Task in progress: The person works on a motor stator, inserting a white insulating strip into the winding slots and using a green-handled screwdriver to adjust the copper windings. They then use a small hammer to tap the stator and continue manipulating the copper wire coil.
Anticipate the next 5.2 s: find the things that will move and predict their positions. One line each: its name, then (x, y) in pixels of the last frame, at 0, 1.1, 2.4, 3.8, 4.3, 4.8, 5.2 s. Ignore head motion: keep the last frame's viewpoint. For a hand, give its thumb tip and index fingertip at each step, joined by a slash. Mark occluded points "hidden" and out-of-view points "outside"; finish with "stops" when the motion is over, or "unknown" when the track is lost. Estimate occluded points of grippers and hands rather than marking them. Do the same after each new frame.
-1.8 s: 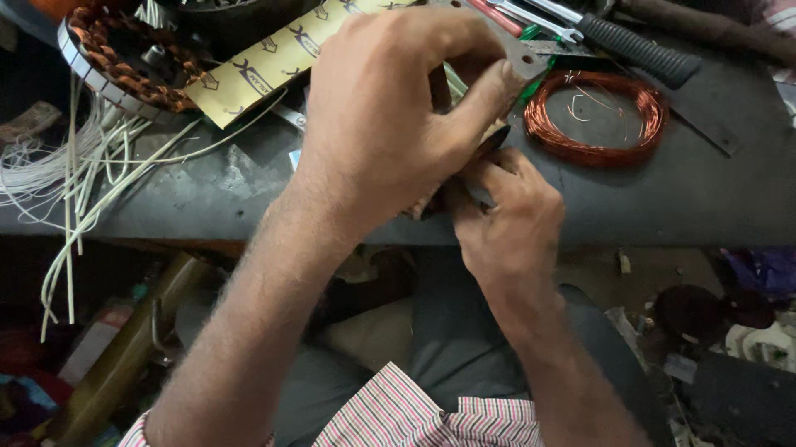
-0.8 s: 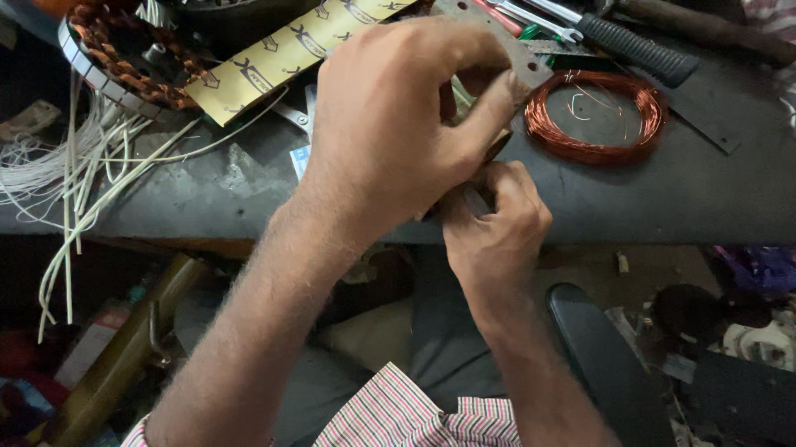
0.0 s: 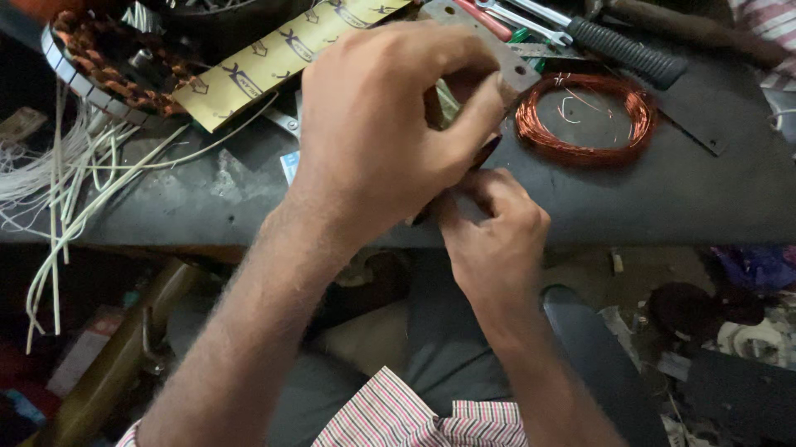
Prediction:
motor stator in finned metal housing: (440, 122) (445, 118) (446, 120) (457, 108) stops
left hand: (509, 87)/(494, 71) (502, 83)/(490, 80) (498, 87)/(485, 65) (475, 58)/(484, 49) (478, 64)/(497, 53) (482, 66)/(496, 55) (492, 67)/(494, 63)
right hand: (440, 191)/(455, 184) (457, 206)/(462, 190) (449, 198)/(456, 184) (463, 207)/(458, 185) (458, 196)/(467, 173) (450, 195)/(452, 180) (445, 191)/(447, 178)

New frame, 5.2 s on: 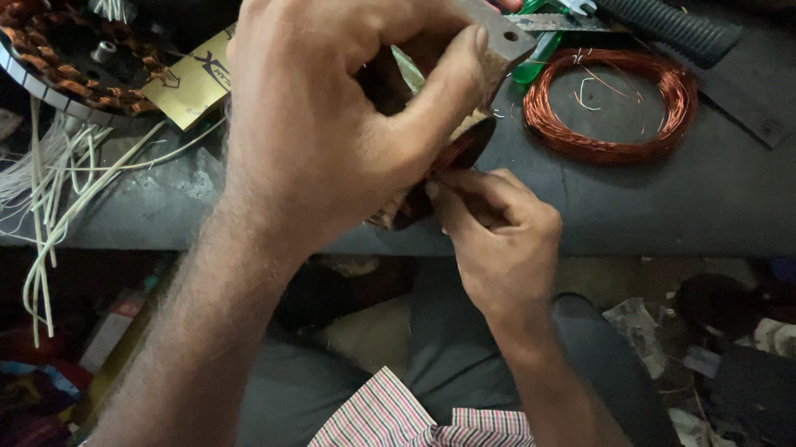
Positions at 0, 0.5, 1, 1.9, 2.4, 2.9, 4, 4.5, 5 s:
left hand: (465, 54)/(473, 46) (454, 60)/(470, 53) (471, 57)/(471, 48) (455, 43)/(479, 30) (453, 64)/(458, 32) (456, 49)/(468, 26) (470, 42)/(469, 34) (461, 43)/(465, 35) (467, 36)/(477, 22)
right hand: (437, 192)/(439, 177) (449, 204)/(453, 183) (436, 212)/(433, 180) (435, 182)/(470, 169) (428, 175)/(461, 172) (432, 178)/(453, 174) (441, 195)/(443, 177) (442, 198)/(434, 168) (448, 204)/(430, 168)

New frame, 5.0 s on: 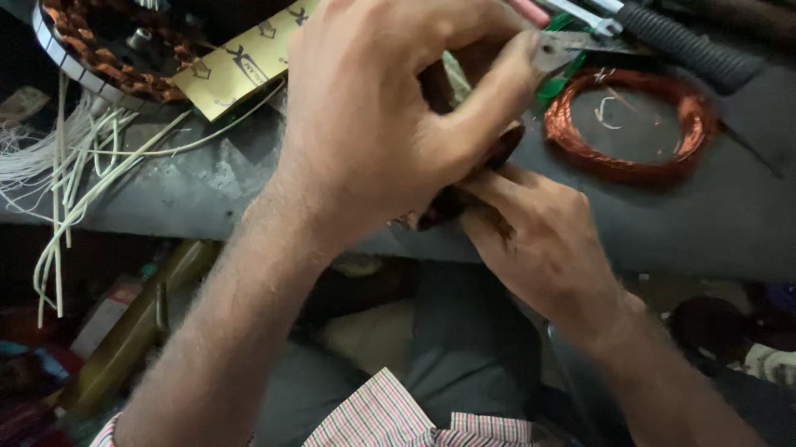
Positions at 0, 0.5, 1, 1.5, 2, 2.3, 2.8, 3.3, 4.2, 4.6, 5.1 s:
motor stator in finned metal housing: (454, 112) (450, 70) (486, 72) (432, 66) (415, 68) (412, 73) (394, 66) (395, 64) (409, 74) stops
slim green screwdriver: hidden hidden hidden hidden outside (544, 261) (474, 206) (478, 169) (462, 229) (451, 221) (470, 252)
left hand: (523, 51)/(530, 38) (464, 82)/(448, 21) (469, 46)/outside (397, 72)/(399, 6) (391, 75)/(377, 14) (394, 82)/(379, 11) (393, 70)/(368, 12) (392, 73)/(367, 17) (389, 67)/(369, 20) (389, 73)/(374, 24) (393, 71)/(374, 26)
right hand: (470, 210)/(455, 174) (603, 17)/outside (571, 29)/(563, 0) (561, 31)/outside (634, 9)/(644, 5) (512, 255)/(523, 222) (435, 190)/(452, 175) (442, 188)/(461, 164) (447, 216)/(456, 191) (444, 249)/(422, 204) (452, 235)/(448, 199)

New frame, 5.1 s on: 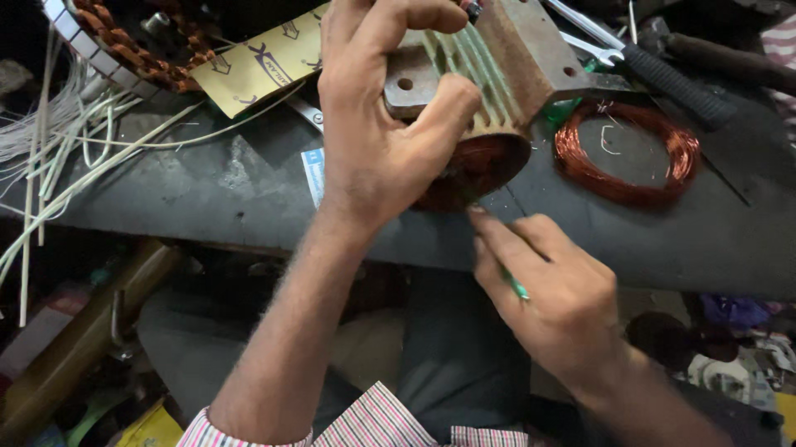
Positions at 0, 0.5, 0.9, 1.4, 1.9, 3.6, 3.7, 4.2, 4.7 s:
motor stator in finned metal housing: (475, 92) (473, 90) (476, 94) (471, 98) (467, 98) (508, 239) (506, 239) (494, 235) (477, 238)
slim green screwdriver: (500, 263) (502, 244) (506, 239) (604, 240) outside (637, 216) (637, 215) (620, 226) (616, 240)
left hand: (453, 84)/(445, 39) (451, 86)/(446, 36) (451, 89)/(447, 45) (461, 82)/(442, 24) (431, 108)/(365, 6) (513, 282)/(530, 292) (509, 284)/(525, 293) (478, 260)/(474, 259) (452, 200)/(431, 164)
right hand: (480, 247)/(481, 210) (486, 229)/(489, 205) (485, 232)/(491, 210) (592, 225)/(599, 190) outside outside outside outside outside

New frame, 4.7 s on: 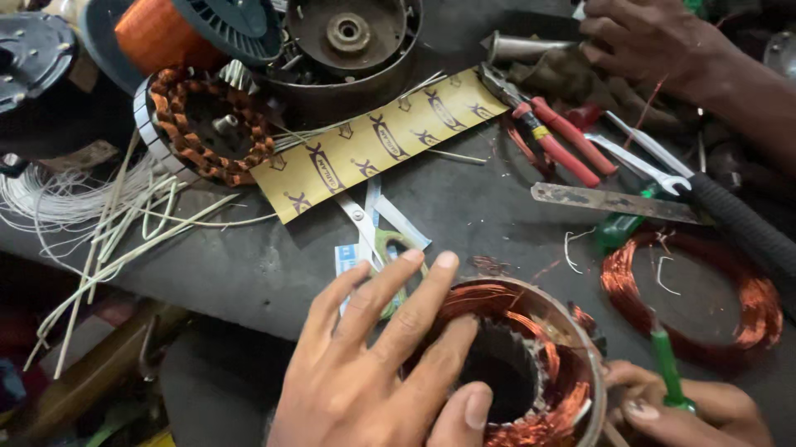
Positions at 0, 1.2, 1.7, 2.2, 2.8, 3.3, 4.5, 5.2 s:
motor stator in finned metal housing: (504, 372) (497, 364) (521, 308) (513, 264) (519, 277) (523, 303) (662, 216) (662, 216)
slim green screwdriver: (669, 379) (635, 285) (624, 348) (613, 408) outside (560, 435) outside outside
left hand: (475, 383)/(458, 329) (464, 359)/(472, 258) (468, 297)/(367, 171) (573, 229)/(602, 153) (607, 269)/(619, 211) (569, 302)/(597, 230) (524, 412)/(571, 385) (768, 285)/(732, 314)
right hand: (606, 53)/(576, 47) (633, 355)/(618, 313) (609, 220)/(572, 197) outside/(616, 416) outside outside/(580, 420) outside/(582, 446) outside

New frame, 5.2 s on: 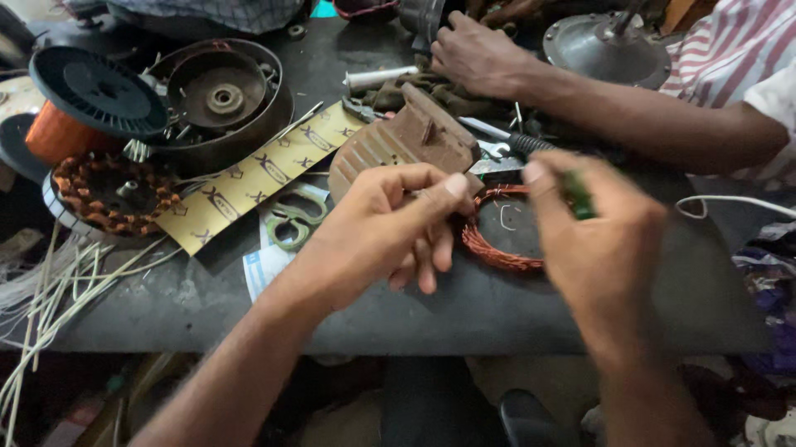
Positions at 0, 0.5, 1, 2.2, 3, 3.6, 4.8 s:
motor stator in finned metal housing: (400, 151) (400, 151) (400, 151) (400, 151) (330, 229) (338, 238) hidden
slim green screwdriver: (572, 192) (499, 224) (509, 180) (562, 311) (553, 319) (416, 378) (382, 343)
left hand: (454, 181)/(473, 212) (441, 151)/(467, 207) (469, 204)/(478, 227) (464, 218)/(454, 195) (289, 195)/(290, 218) (340, 176)/(323, 176) unknown
right hand: (527, 168)/(534, 157) (464, 216)/(471, 203) (475, 178)/(489, 159) (540, 273)/(541, 258) (517, 322)/(551, 297) (413, 401)/(404, 352) (364, 330)/(365, 315)

